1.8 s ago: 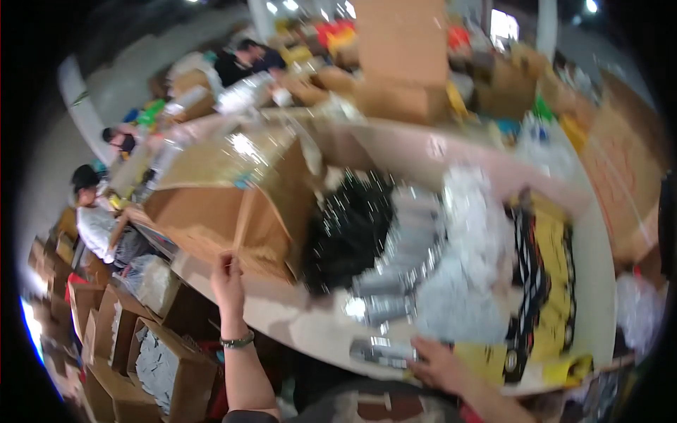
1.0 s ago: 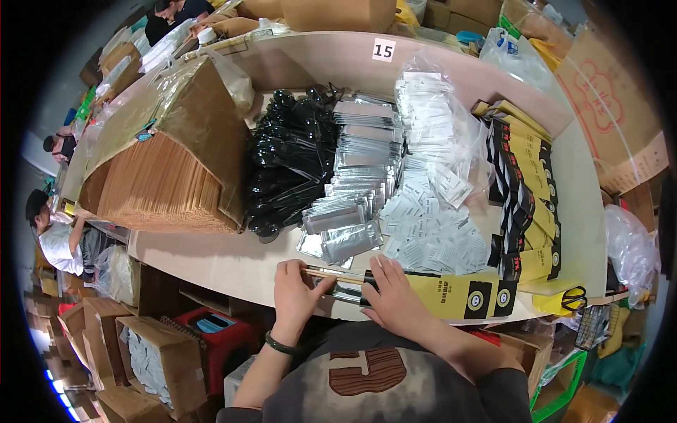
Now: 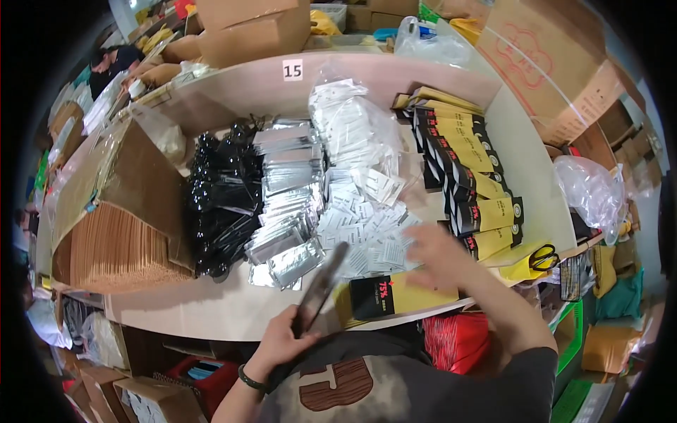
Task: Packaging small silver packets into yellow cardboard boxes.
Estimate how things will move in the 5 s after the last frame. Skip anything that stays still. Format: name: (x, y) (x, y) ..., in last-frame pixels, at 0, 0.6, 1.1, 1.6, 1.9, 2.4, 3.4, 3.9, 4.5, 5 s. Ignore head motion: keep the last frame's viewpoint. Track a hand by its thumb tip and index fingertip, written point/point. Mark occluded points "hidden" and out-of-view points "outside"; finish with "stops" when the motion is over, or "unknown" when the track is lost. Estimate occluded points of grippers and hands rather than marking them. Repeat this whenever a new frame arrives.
metal loading scoop: (322, 289) (318, 305) (311, 321) (309, 316) (309, 319) (312, 318) (299, 315) (287, 315) (300, 312) (301, 314)
yellow and black sleeve: (407, 293) (416, 293) (377, 301) (385, 298) (381, 303) (375, 304) (390, 295) (394, 297) (398, 289) (388, 303)
wooden chopsticks: hidden hidden hidden hidden hidden hidden hidden hidden (226, 282) (296, 306)
silver foil packet: hidden hidden hidden hidden (299, 262) (294, 268) (295, 311) hidden hidden hidden
black plastic spoon: hidden hidden hidden hidden hidden hidden hidden (288, 313) (299, 314) (303, 322)
small white sachet: hidden hidden hidden (411, 190) (360, 244) (308, 256) hidden hidden hidden hidden
left hand: (317, 334)/(305, 315) (298, 336)/(286, 314) (302, 338)/(289, 303) (304, 325)/(288, 304) (305, 326)/(290, 306) (304, 321)/(291, 303) (282, 321)/(281, 317) (142, 247)/(141, 252) (203, 315)/(206, 311) (284, 312)/(268, 305)
right hand: (410, 273)/(406, 254) (346, 306)/(360, 305) (343, 236)/(349, 236) (398, 212)/(399, 210) (372, 271)/(366, 266) (315, 264)/(311, 261) (328, 322)/(313, 311) (318, 330)/(304, 316) (344, 325)/(324, 315) (332, 333)/(319, 316)

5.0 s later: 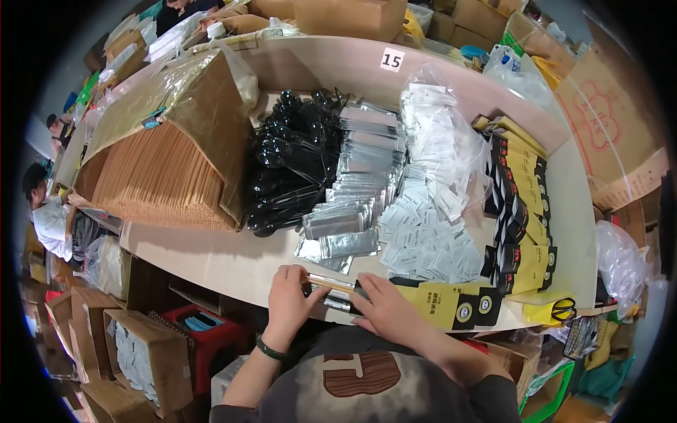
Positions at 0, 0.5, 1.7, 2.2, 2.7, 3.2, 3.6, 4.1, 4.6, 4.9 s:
metal loading scoop: (336, 294) (344, 296) (357, 292) (341, 302) (344, 299) (348, 302) (349, 300) (347, 301) (345, 301) (332, 299)
yellow and black sleeve: (428, 306) (434, 294) (532, 250) stops
yellow and black sleeve: hidden (467, 310) (453, 303) (416, 296) (422, 296) (419, 301) (422, 300) (424, 300) (422, 301) (415, 305)
small white sachet: hidden hidden hidden hidden (475, 196) (396, 233) (405, 207) (406, 213) (419, 203) hidden
left hand: (318, 288)/(304, 277) (335, 307)/(331, 272) (326, 315)/(322, 291) (333, 320)/(331, 280) (337, 317)/(335, 282) (340, 318)/(339, 283) (339, 317)/(340, 283) (337, 315)/(339, 283) (339, 311)/(336, 278) (303, 244)/(306, 227)
right hand: (360, 321)/(355, 301) (363, 311)/(359, 293) (390, 294)/(402, 298) (416, 223)/(422, 223) (466, 224)/(467, 219) (401, 244)/(403, 242) (416, 220)/(420, 219) (412, 237)/(413, 231) (411, 220)/(410, 214) (364, 248)/(360, 241)

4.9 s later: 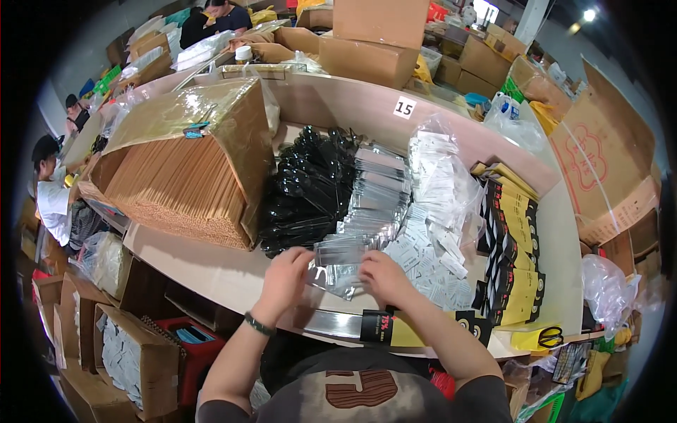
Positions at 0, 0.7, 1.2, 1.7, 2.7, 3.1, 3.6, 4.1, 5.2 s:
metal loading scoop: (335, 324) (335, 324) (314, 322) (336, 329) (345, 312) (345, 313) (336, 317) (331, 320) (356, 318)
yellow and black sleeve: (413, 330) (413, 330) (419, 328) (421, 327) hidden hidden (436, 326) (430, 328) (464, 302)
silver foil packet: (341, 274) (339, 282) (312, 317) hidden hidden hidden hidden hidden hidden
black plastic spoon: hidden hidden hidden hidden (339, 313) (339, 313) (331, 319) (334, 326) hidden
left hand: (308, 271)/(313, 255) (328, 238)/(327, 235) (305, 218)/(305, 215) (314, 332)/(327, 323) (218, 189)/(220, 192) (217, 193)/(218, 194) (196, 194)/(196, 191) (277, 310)/(274, 307) (326, 332)/(326, 308)
right hand: (364, 279)/(361, 273) (349, 272)/(349, 267) (334, 327)/(329, 320) (358, 338)/(346, 325) (377, 337)/(366, 326) (381, 336)/(367, 327) (372, 340)/(359, 328) (369, 343)/(353, 329) (403, 314)/(413, 310)

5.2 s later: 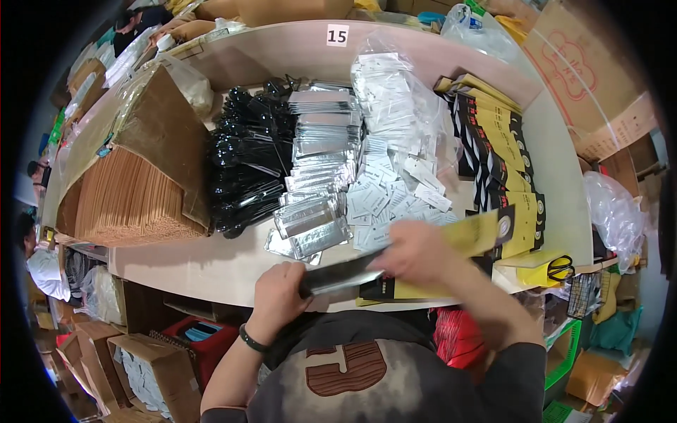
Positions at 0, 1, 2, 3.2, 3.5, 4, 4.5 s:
metal loading scoop: (338, 277) (335, 301) (325, 291) (316, 291) (316, 291) (308, 297) (307, 289)
yellow and black sleeve: (453, 241) (516, 211) stops
yellow and black sleeve: (413, 289) (437, 275) (399, 281) (417, 274) (417, 274) (407, 275) (409, 276)
silver foil packet: hidden hidden (324, 238) (317, 238) (316, 239) (299, 296) hidden
black plastic spoon: hidden hidden hidden (267, 222) (262, 234) (287, 262) (299, 291)
small white sachet: hidden hidden (368, 215) (332, 227) (326, 232) hidden hidden
left hand: (309, 299)/(302, 275) (305, 321)/(306, 291) (316, 306)/(304, 275) (258, 235)/(254, 233) (249, 258)/(248, 255) (274, 278)/(275, 278) (194, 226)/(192, 224)
right hand: (384, 266)/(394, 260) (368, 282)/(378, 282) (370, 222)/(375, 220) (333, 244)/(334, 242) (336, 241)/(334, 239) (314, 293)/(304, 281) (337, 303)/(319, 291)

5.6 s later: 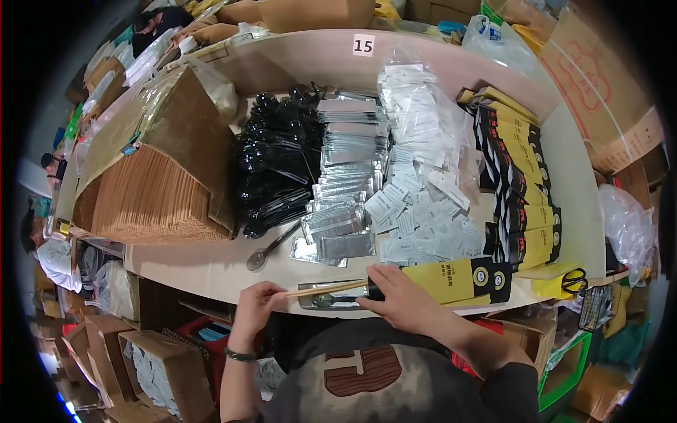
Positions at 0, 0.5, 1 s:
metal loading scoop: (334, 296) (329, 283) (358, 284)
yellow and black sleeve: (434, 283) (429, 289) (465, 256)
wooden chopsticks: (326, 290) (346, 278) hidden
left hand: (289, 296)/(286, 294) (345, 287)/(338, 276) (333, 298)/(327, 281)
right hand: (377, 311)/(358, 300) (364, 311)/(361, 291) (400, 277)/(411, 269)

